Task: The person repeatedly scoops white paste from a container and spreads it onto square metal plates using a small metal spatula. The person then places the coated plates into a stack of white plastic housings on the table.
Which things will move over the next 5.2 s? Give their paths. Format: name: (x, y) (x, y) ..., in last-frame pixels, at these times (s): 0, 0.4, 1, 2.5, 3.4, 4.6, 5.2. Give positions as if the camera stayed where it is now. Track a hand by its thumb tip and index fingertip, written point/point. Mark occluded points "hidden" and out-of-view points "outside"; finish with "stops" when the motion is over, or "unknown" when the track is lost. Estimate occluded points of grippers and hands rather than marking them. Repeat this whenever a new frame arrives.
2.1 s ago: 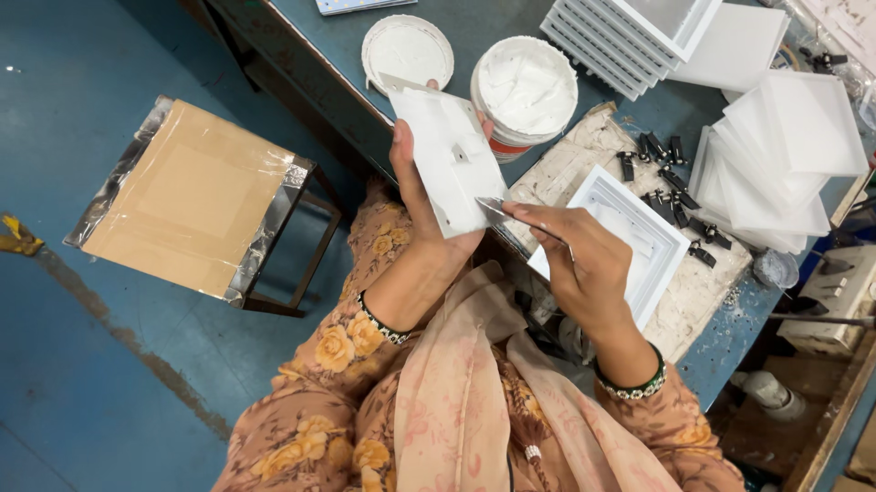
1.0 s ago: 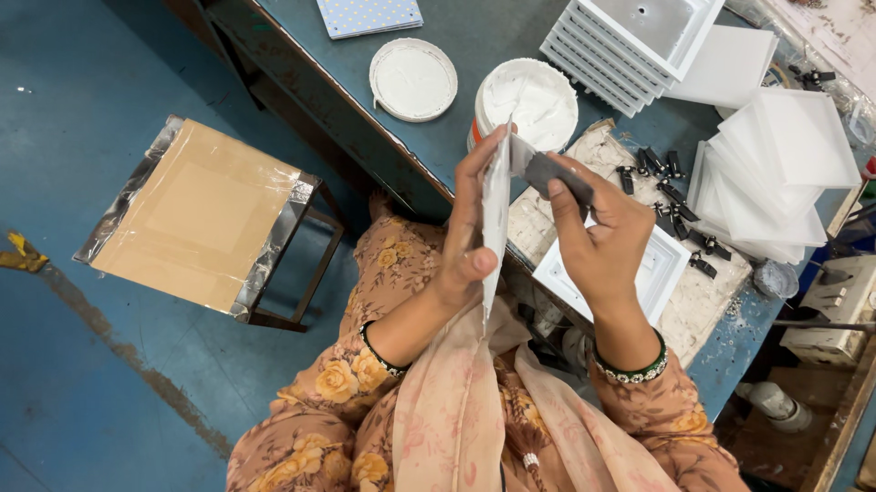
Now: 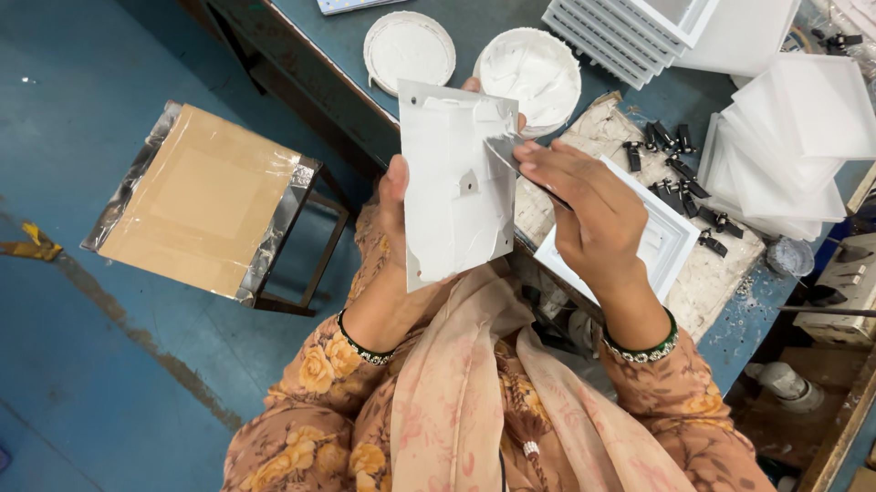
small metal spatula: (517, 160) (522, 227) (559, 196) (740, 313) (684, 296) (648, 313) (659, 282)
square metal LED plate: (458, 183) (452, 164) (510, 122) (580, 253) (565, 237) hidden hidden
white square plastic housing: (623, 239) (623, 239) (623, 239) (623, 239) (581, 236) outside outside
white square plastic housing: (671, 11) (671, 11) (671, 11) (671, 11) (671, 11) (671, 11) (771, 106)
left hand: (389, 162)/(472, 92) (382, 136)/(463, 75) (449, 87)/(520, 46) (575, 309)/(605, 270) (555, 192)/(538, 175) outside unknown
right hand: (551, 175)/(532, 161) (566, 247)/(537, 232) (600, 220)/(583, 203) (743, 322)/(752, 315) (693, 308)/(697, 304) (659, 324)/(665, 319) (674, 293)/(678, 285)

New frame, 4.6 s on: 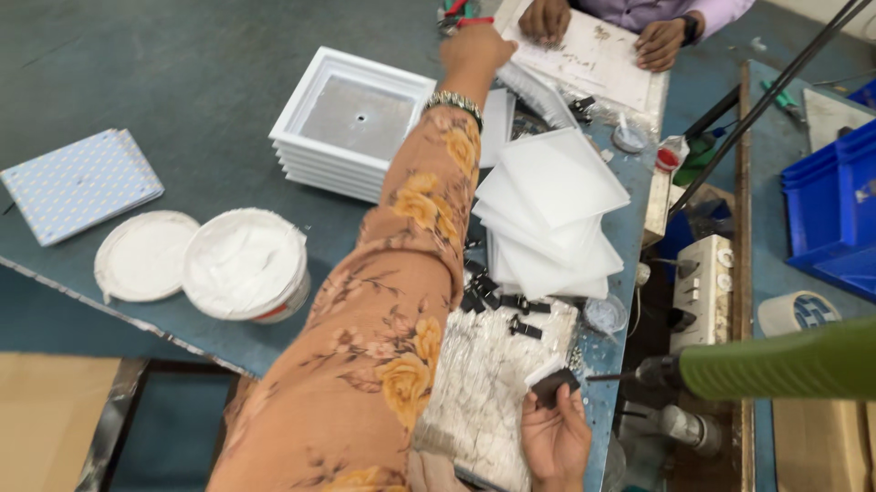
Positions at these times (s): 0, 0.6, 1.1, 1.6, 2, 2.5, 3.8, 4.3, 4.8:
small metal spatula: (552, 381) (543, 350) (578, 372) (560, 337) (425, 304) (430, 336) (322, 234) (363, 209) (381, 235)
white square plastic housing: (359, 115) (405, 196) (455, 284) (413, 361) (426, 349) (431, 352) stops
right hand: (567, 389)/(569, 382) (560, 356)/(560, 348) (591, 378)/(595, 364) (563, 338)/(565, 321) (442, 317)/(424, 301) (446, 370)/(422, 344) (325, 243)/(310, 233) (365, 209)/(356, 199) (383, 227)/(376, 217)

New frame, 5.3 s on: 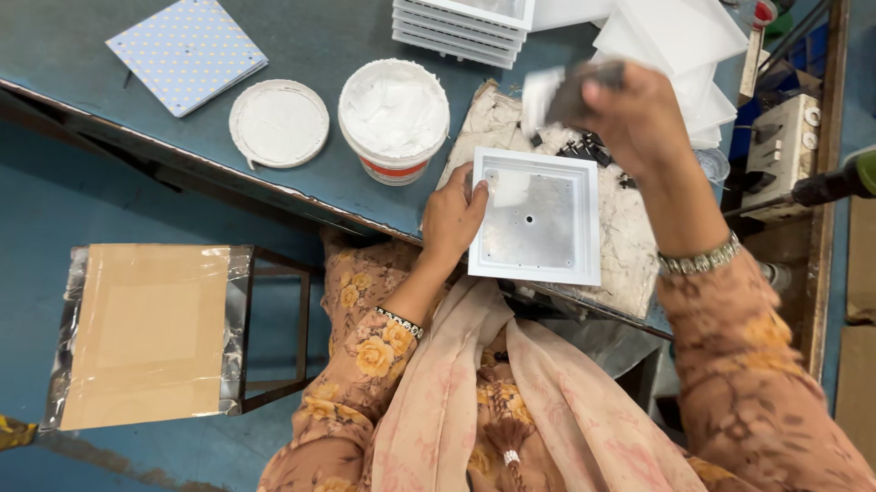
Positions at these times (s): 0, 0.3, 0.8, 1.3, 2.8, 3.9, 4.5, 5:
small metal spatula: (568, 94) (542, 190) (546, 176) (555, 170) (565, 225) (565, 222) (559, 222) (512, 168)
white square plastic housing: (534, 217) (536, 217) (539, 215) (543, 210) (531, 218) (537, 207) (540, 204) (546, 199)
right hand: (583, 93)/(574, 81) (557, 193)/(548, 184) (561, 180)/(553, 172) (565, 174)/(558, 168) (584, 231)/(570, 228) (586, 221)/(576, 213) (569, 220)/(555, 212) (528, 171)/(516, 166)

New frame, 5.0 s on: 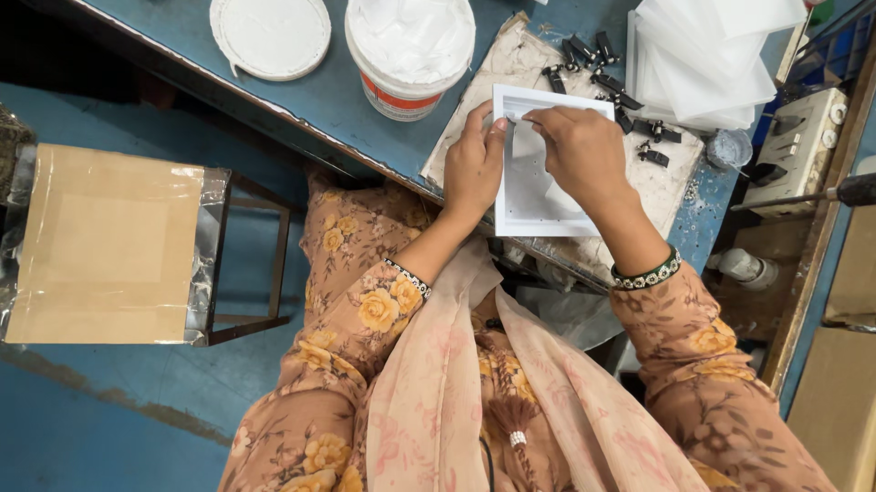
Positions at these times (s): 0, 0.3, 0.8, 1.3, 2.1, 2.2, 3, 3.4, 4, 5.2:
small metal spatula: (524, 123) (519, 180) (585, 180) (521, 138) (595, 142) (592, 140) (580, 223) (570, 202) (633, 174) (496, 74)
left hand: (501, 124)/(493, 105) (499, 124)/(491, 104) (490, 173)/(467, 156) (471, 158)/(457, 160) (493, 201)/(473, 206) (495, 206)/(476, 211) (508, 214)/(488, 219) (508, 213)/(486, 219) (300, 119)/(299, 117) outside
right hand: (541, 129)/(529, 121) (547, 198)/(521, 183) (597, 190)/(589, 175) (539, 136)/(519, 139) (604, 152)/(597, 140) (603, 148)/(596, 137) (592, 224)/(577, 221) (590, 217)/(571, 199) (633, 176)/(641, 164) (542, 95)/(511, 80)

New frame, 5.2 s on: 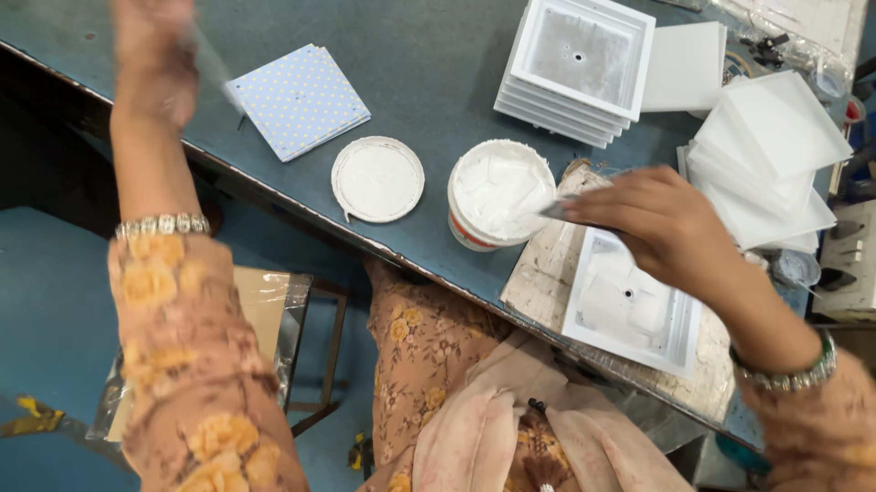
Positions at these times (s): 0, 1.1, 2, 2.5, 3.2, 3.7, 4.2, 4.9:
small metal spatula: (564, 209) (514, 160) (503, 261) (509, 277) (516, 326) (544, 362) (578, 362) (537, 277)
square metal LED plate: (212, 66) (511, 319) (519, 305) (529, 324) (517, 342) (522, 347) (524, 356) (554, 409)
left hand: (177, 4)/outside (433, 281)/(495, 253) (458, 279)/(517, 251) (478, 288)/(530, 258) (458, 292)/(493, 242) (449, 286)/(490, 242) (431, 290)/(486, 241) (470, 341)/(512, 247)
right hand: (607, 226)/(579, 215) (509, 164)/(497, 148) (530, 266)/(514, 251) (540, 285)/(524, 273) (560, 340)/(538, 330) (583, 376)/(570, 369) (631, 365)/(618, 366) (576, 299)/(556, 294)

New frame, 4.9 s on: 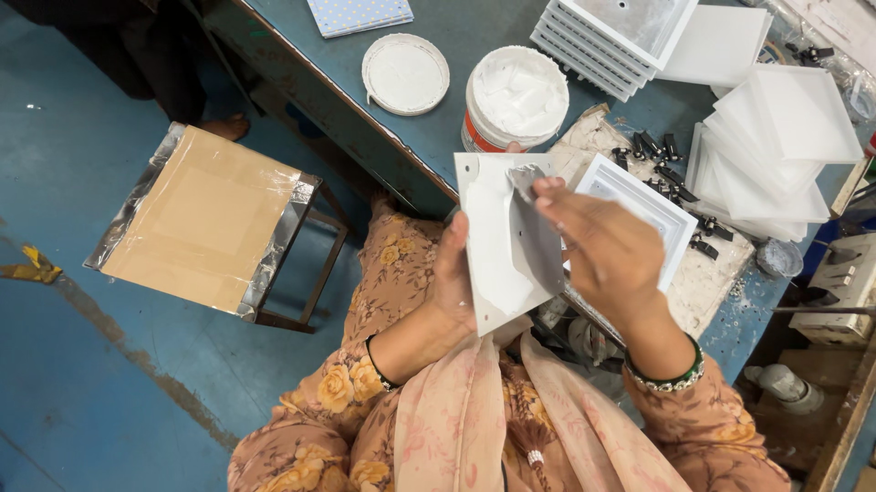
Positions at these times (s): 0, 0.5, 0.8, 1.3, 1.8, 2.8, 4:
small metal spatula: (530, 182) (538, 231) (522, 183) (548, 173) (527, 187) (557, 179) (575, 244)
square metal LED plate: (512, 238) (474, 215) (497, 230) (501, 227) (498, 225) (505, 202) (484, 172)
left hand: (453, 217)/(514, 167) (416, 185)/(493, 147) (451, 204)/(506, 150) (454, 196)/(513, 148) (450, 188)/(513, 143) (462, 162)/(525, 125) (434, 140)/(481, 96)
right hand: (561, 214)/(543, 197) (577, 240)/(559, 227) (563, 206)/(555, 190) (581, 194)/(574, 178) (551, 213)/(548, 201) (584, 196)/(579, 184) (591, 248)/(585, 236)

